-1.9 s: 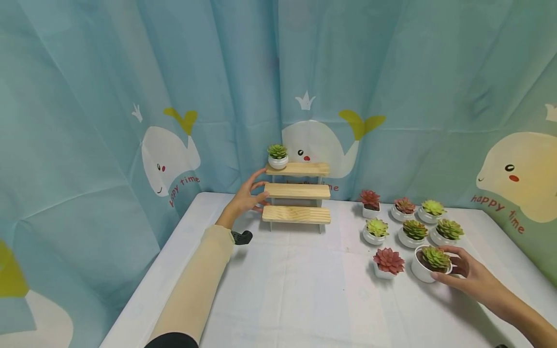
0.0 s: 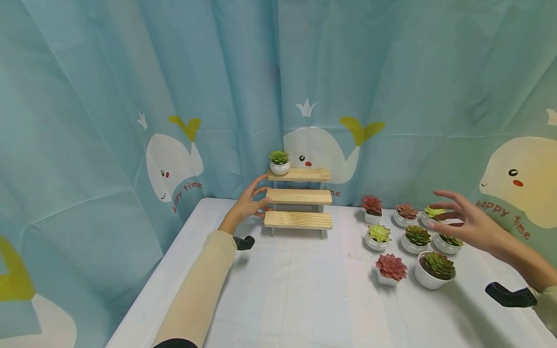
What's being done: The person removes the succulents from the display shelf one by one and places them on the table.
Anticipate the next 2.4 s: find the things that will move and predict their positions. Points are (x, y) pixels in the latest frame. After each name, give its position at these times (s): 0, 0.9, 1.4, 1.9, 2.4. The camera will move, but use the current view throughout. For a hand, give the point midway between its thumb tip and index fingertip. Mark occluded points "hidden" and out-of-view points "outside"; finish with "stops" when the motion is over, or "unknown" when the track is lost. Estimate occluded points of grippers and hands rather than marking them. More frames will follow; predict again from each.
right hand: (433, 209) (394, 188) (369, 182) (342, 175) (318, 169)

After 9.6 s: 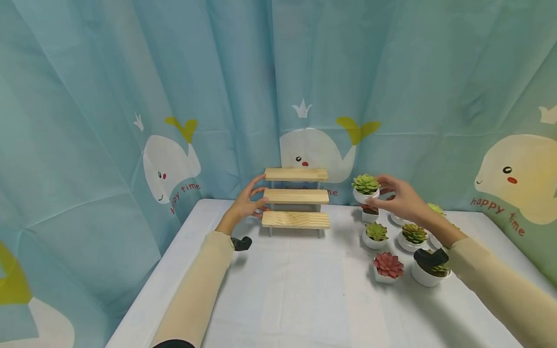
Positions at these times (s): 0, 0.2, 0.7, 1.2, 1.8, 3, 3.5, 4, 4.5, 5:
green succulent in small round white pot: (366, 189) (381, 193) (420, 207) (451, 225) (469, 247) (464, 263) stops
right hand: (371, 190) (385, 194) (423, 211) (453, 229) (471, 252) (469, 265) (468, 266) (467, 265) (467, 266) (473, 254)

